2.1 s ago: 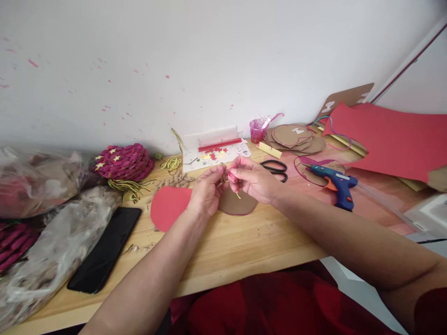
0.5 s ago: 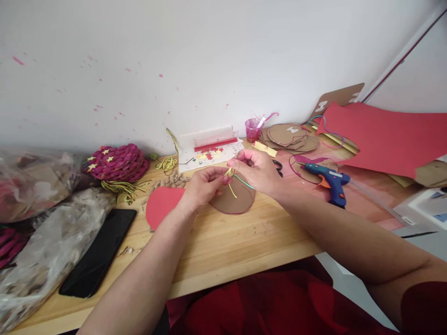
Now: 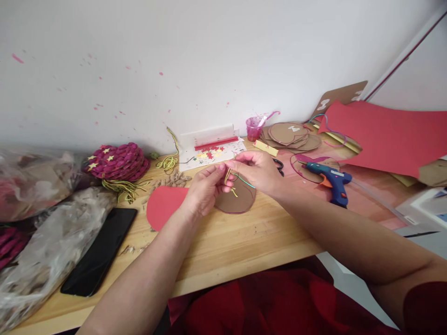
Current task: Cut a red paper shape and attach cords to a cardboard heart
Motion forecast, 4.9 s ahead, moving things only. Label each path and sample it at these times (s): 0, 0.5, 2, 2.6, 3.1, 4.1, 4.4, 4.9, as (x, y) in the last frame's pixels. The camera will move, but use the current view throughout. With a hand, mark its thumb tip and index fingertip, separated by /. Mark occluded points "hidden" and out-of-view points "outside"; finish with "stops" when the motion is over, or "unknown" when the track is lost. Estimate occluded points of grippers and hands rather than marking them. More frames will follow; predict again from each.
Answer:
short yellow cord: (228, 174) (232, 171) (232, 171) (231, 167) (224, 165) (219, 168) (219, 169) (225, 165)
left hand: (230, 164)/(232, 169) (236, 171)/(233, 171) (236, 172)/(235, 173) (233, 169)/(231, 170) (224, 163)/(223, 165) (221, 162)/(217, 165) (223, 163)/(218, 167) (225, 166)/(221, 171)
right hand: (225, 162)/(230, 168) (228, 157)/(233, 167) (229, 162)/(226, 160) (231, 155)/(233, 154) (220, 185)/(222, 179) (227, 183)/(226, 186) (228, 185)/(226, 188) (231, 172)/(231, 174)

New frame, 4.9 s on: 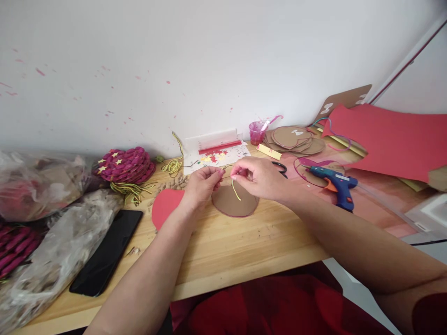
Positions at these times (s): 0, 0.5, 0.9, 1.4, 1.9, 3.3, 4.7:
short yellow cord: (228, 168) (233, 176) (229, 173) (226, 172) (236, 176) (230, 177) (227, 175)
left hand: (228, 170)/(224, 175) (238, 182)/(236, 184) (229, 169)/(225, 173) (221, 173)/(220, 174) (232, 184)/(234, 185) (235, 180)/(235, 182) (221, 171)/(221, 173)
right hand: (234, 176)/(234, 178) (232, 170)/(237, 171) (225, 177)/(232, 181) (226, 178)/(230, 180) (235, 170)/(236, 171) (228, 172)/(230, 173) (228, 181)/(231, 179)

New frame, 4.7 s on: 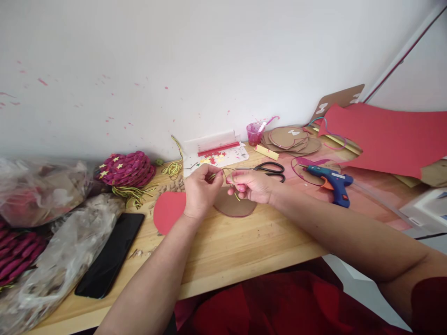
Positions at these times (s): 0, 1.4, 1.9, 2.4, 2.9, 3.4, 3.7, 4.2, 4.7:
left hand: (220, 173)/(220, 175) (220, 175)/(222, 177) (226, 181)/(230, 183) (227, 177)/(228, 178) (228, 175)/(227, 178) (226, 177)/(225, 178) (230, 176)/(226, 178) stops
right hand: (227, 182)/(230, 180) (225, 179)/(230, 180) (231, 174)/(232, 177) (231, 177)/(233, 177) (229, 180)/(233, 180) (229, 169)/(228, 169) (230, 174)/(226, 174) (228, 177)/(226, 175) (228, 179)/(228, 175)

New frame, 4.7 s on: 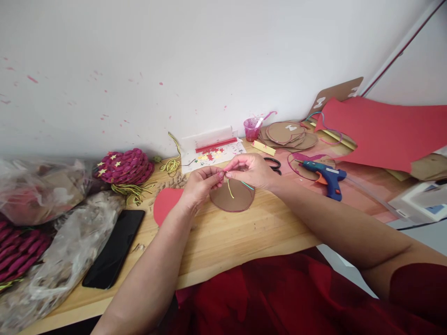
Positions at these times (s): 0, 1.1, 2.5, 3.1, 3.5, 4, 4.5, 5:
left hand: (228, 174)/(224, 174) (230, 178)/(225, 175) (226, 172)/(224, 176) (228, 179)/(227, 181) (229, 181)/(229, 183) (225, 174)/(224, 176) (219, 171)/(220, 172) (221, 172)/(221, 173)
right hand: (226, 176)/(225, 172) (227, 175)/(228, 173) (227, 173)/(227, 171) (227, 174)/(229, 175) (227, 175)/(229, 176) (230, 157)/(231, 160) (228, 165)/(228, 165) (225, 168)/(231, 168)

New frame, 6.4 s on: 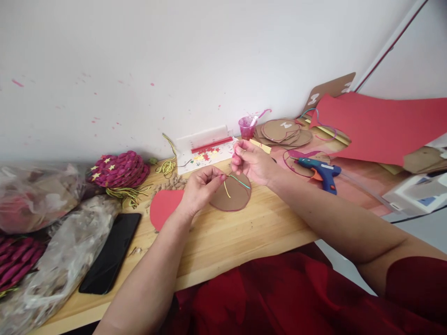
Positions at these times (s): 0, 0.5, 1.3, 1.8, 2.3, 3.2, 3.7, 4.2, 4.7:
short yellow cord: (229, 172) (230, 173) (229, 168) (224, 172) (226, 167) (225, 171) (229, 157) (221, 181) (210, 172)
left hand: (228, 177)/(225, 179) (228, 178)/(224, 181) (228, 174)/(226, 175) (223, 170)/(222, 173) (226, 172)/(223, 178) (226, 172)/(230, 180) (216, 165)/(218, 176) (224, 170)/(226, 168) (212, 163)/(213, 164)
right hand: (230, 146)/(238, 150) (228, 149)/(238, 152) (229, 153)/(233, 157) (221, 166)/(222, 168) (232, 151)/(234, 154) (226, 165)/(229, 167) (237, 143)/(239, 147) (224, 168)/(227, 171) (243, 156)/(245, 155)

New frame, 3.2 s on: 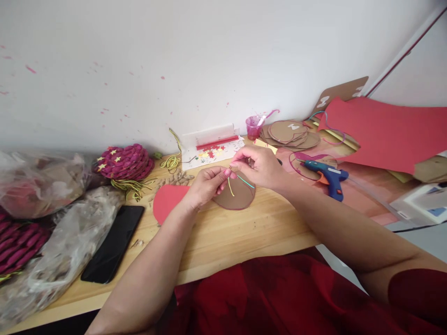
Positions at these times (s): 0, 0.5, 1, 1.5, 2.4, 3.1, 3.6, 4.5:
short yellow cord: (231, 169) (236, 156) (227, 179) (217, 170) (182, 148) (187, 148) (193, 148) (215, 166)
black scissors: (279, 162) (279, 162) (279, 162) (279, 162) (231, 170) (225, 186) (227, 185) (260, 161)
left hand: (233, 170)/(236, 178) (223, 163)/(223, 174) (231, 168)/(233, 166) (220, 161)/(220, 162) (183, 142)/(186, 145) (185, 146)/(188, 146) (195, 150)/(199, 149) (219, 162)/(220, 165)
right hand: (233, 163)/(236, 165) (246, 142)/(247, 146) (231, 166)/(233, 169) (250, 155)/(251, 155) (225, 166)/(232, 177) (217, 172)/(221, 199) (216, 172)/(223, 197) (256, 163)/(267, 162)

